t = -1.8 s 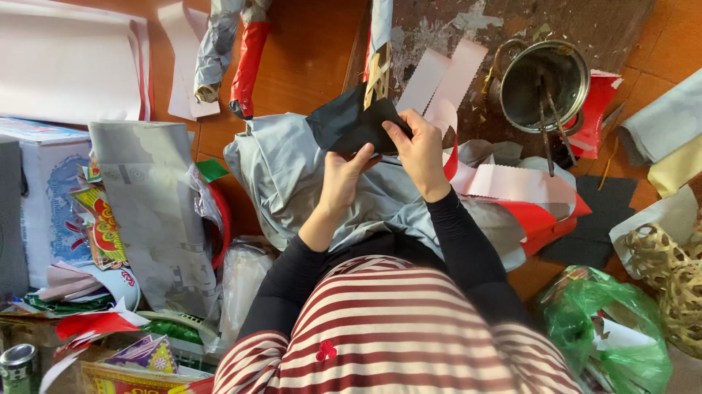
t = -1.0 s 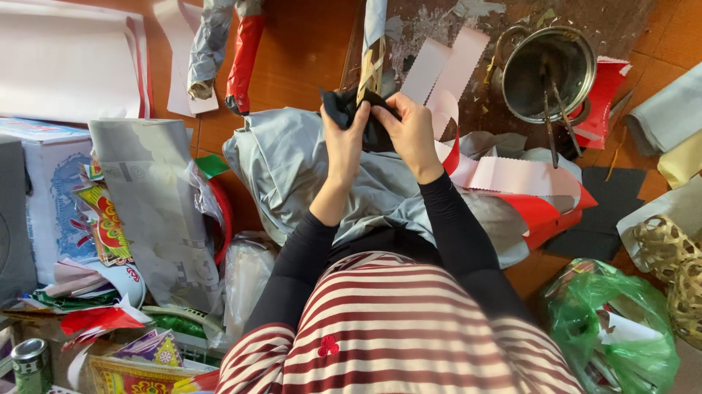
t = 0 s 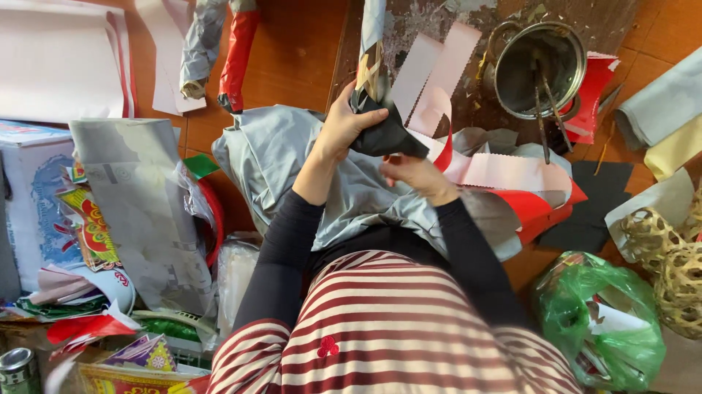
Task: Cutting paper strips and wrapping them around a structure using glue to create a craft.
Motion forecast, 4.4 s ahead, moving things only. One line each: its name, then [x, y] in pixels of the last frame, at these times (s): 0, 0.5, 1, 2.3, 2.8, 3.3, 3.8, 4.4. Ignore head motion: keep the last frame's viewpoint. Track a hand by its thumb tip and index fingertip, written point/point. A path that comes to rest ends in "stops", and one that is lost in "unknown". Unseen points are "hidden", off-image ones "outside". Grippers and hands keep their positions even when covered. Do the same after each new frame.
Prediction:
black paper piece: [384, 131] [370, 128] [369, 131] [368, 137] [366, 140] [371, 132] [371, 139] [370, 148]
paper-covered bamboo horse frame: [371, 38] [372, 39] [377, 40] [382, 25] [378, 28] [379, 26] [376, 31] [376, 31]
red and white serrated paper strip: [505, 172] [505, 172] [505, 172] [454, 162] [477, 165] [465, 99] [441, 167] [421, 152]
red and white serrated paper strip: [526, 205] [526, 205] [526, 205] [531, 200] [549, 202] [495, 147] stops
left hand: [386, 112]/[372, 78] [382, 104]/[383, 95] [379, 109]/[378, 87] [384, 121]/[383, 111] [381, 121]/[380, 115] [387, 110]/[382, 103] [321, 85]/[348, 92] [343, 114]/[347, 119]
right hand: [386, 165]/[382, 159] [387, 122]/[387, 115] [378, 122]/[383, 115] [451, 101]/[451, 89] [505, 83]/[503, 81] [467, 85]/[477, 55] [368, 140]/[349, 127] [377, 173]/[370, 186]

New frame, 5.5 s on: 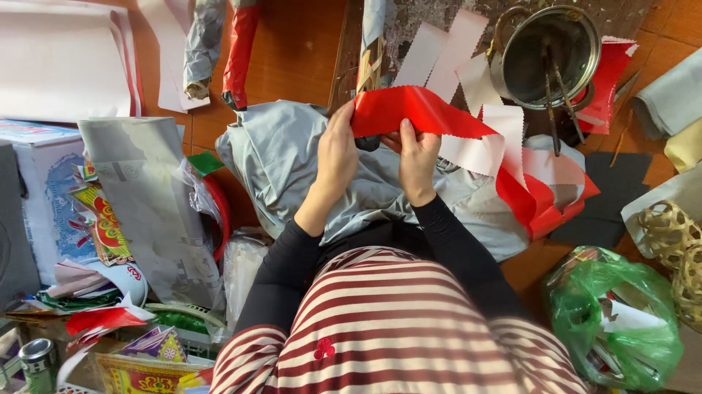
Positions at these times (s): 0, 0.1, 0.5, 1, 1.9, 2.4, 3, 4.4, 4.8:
paper-covered bamboo horse frame: [373, 31] [372, 28] [373, 26] [376, 21] [371, 5] [375, 31] [375, 34] outside [378, 3]
red and white serrated paper strip: [422, 112] [418, 110] [426, 117] [395, 153] outside [404, 77] [377, 67] outside [410, 60]
left hand: [349, 125]/[350, 101] [355, 114]/[350, 96] [382, 121]/[365, 99] [365, 109]/[372, 95] [410, 21]/outside [387, 95]/[363, 71] [384, 101]/[359, 74] [380, 12]/outside [382, 71]/[364, 50]
right hand: [406, 119]/[399, 107] [405, 118]/[397, 108] [396, 129]/[392, 123] [368, 90]/[355, 109] [353, 119]/[378, 80] [400, 90]/[392, 99] [362, 64]/[356, 76] [349, 87]/[375, 50] [396, 72]/[392, 82]

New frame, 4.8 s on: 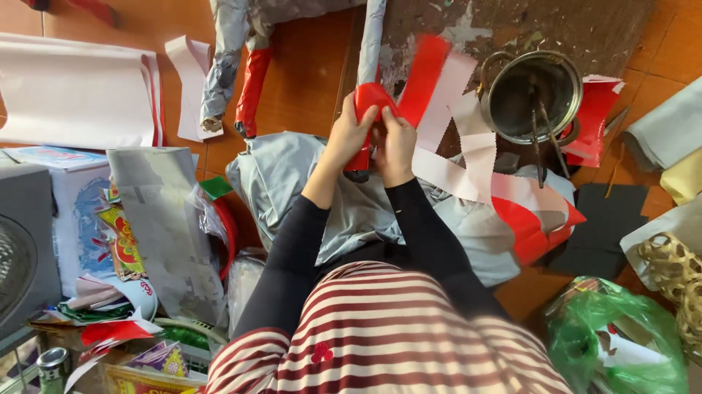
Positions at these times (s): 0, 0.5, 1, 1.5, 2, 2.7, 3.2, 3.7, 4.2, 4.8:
paper-covered bamboo horse frame: [370, 49] [371, 52] [377, 46] [373, 48] [374, 21] [375, 36] [382, 27] [381, 21] [380, 20] [380, 3]
red and white serrated paper strip: [400, 98] [382, 109] [365, 120] [343, 86] [403, 72] [390, 82] [369, 119] [385, 84] [367, 128] [373, 118]
left hand: [373, 109]/[357, 90] [377, 117]/[360, 99] [388, 132]/[357, 83] [330, 57]/[291, 1] [398, 72]/[382, 10] [375, 99]/[359, 69] [383, 110]/[339, 51] [390, 56]/[382, 24] [380, 89]/[366, 63] [373, 50]/[364, 13]
right hand: [388, 109]/[384, 118] [399, 109]/[384, 113] [379, 79]/[363, 92] [369, 104]/[360, 97] [391, 89]/[384, 100] [371, 73]/[370, 87] [379, 63]/[364, 66] [399, 74]/[391, 76] [380, 63]/[376, 61] [422, 85]/[427, 66]

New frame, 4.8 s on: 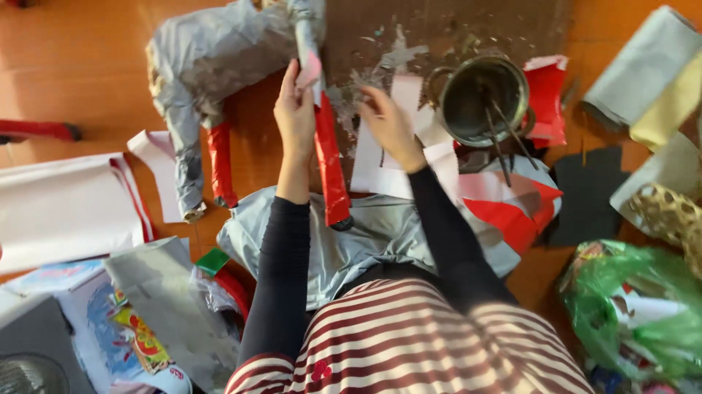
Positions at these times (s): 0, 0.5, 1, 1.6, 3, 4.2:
black paper piece: [342, 224] [342, 224] [342, 224] [342, 224] [342, 224] [328, 233]
paper-covered bamboo horse frame: [302, 49] [308, 65] [302, 71] [279, 72] [255, 78] [218, 82]
glue brush: [496, 142] [480, 130] [451, 132] [362, 121] [483, 128] [483, 128]
left hand: [309, 89]/[290, 61] [313, 83]/[314, 72] [313, 82]/[313, 73] [315, 95]/[309, 68] [297, 88]/[309, 75] [218, 207]/[226, 198]
right hand: [362, 106]/[361, 89] [489, 164]/[487, 144] [463, 162]/[461, 149] [395, 151]/[389, 136] [333, 105]/[331, 102] [325, 99]/[302, 107]

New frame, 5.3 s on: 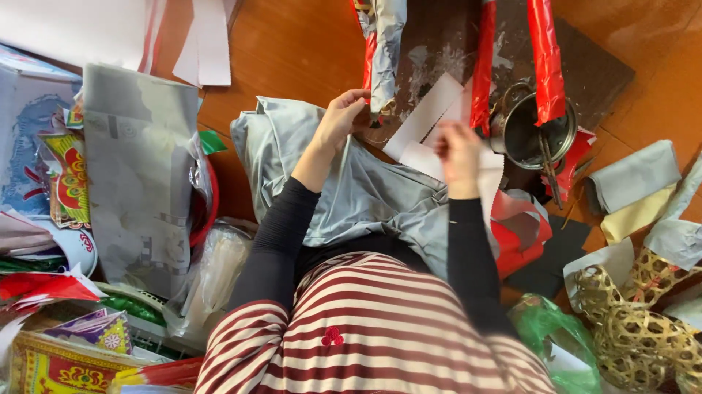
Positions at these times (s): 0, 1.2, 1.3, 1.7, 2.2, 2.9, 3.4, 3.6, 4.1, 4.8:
paper-covered bamboo horse frame: [439, 22] [578, 79] stops
green plastic bag of paper scraps: [552, 345] [552, 345] [552, 345] [552, 345] [552, 345] [552, 345] outside outside outside outside
colorful patterned paper cutout: [567, 362] [567, 362] [567, 362] [567, 362] [567, 362] [567, 362] [567, 362] [567, 362] outside outside
left hand: [364, 99]/[372, 94] [334, 143]/[337, 135] [330, 140]/[334, 134] [326, 122]/[331, 115] [391, 234]/[388, 229] [418, 223]/[421, 216] [415, 219]/[417, 211] [412, 220]/[415, 212] [411, 217]/[414, 209] [409, 213]/[413, 204]
right hand: [447, 125]/[443, 125] [418, 119]/[411, 116] [417, 129]/[410, 127] [411, 152]/[398, 146] outside [572, 331]/[570, 330] [495, 388]/outside [499, 385]/[516, 393] outside outside

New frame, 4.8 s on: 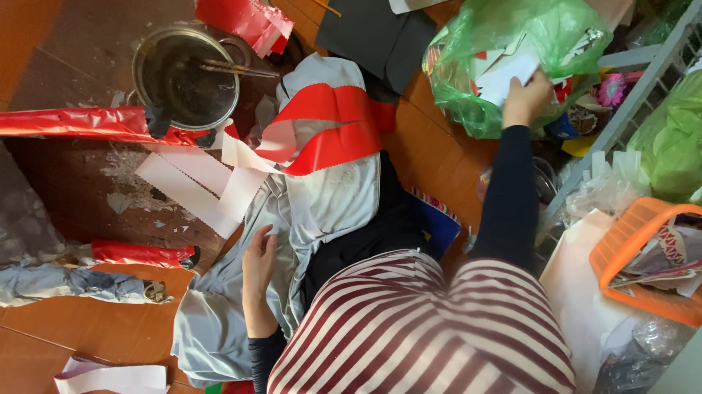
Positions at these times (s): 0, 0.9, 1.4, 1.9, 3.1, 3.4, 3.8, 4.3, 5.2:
green plastic bag of paper scraps: [516, 63] [516, 63] [516, 63] [516, 63] [522, 66] [518, 62] [525, 53] stops
colorful patterned paper cutout: [507, 74] [476, 50] [436, 79] [453, 164] stops
right hand: [513, 79]/[522, 66] [516, 47]/[515, 40] [467, 71]/[476, 81] [452, 145]/[451, 150] [564, 16]/outside [549, 26]/outside [492, 54]/[503, 28] [508, 42]/[524, 28] [504, 57]/[505, 56]

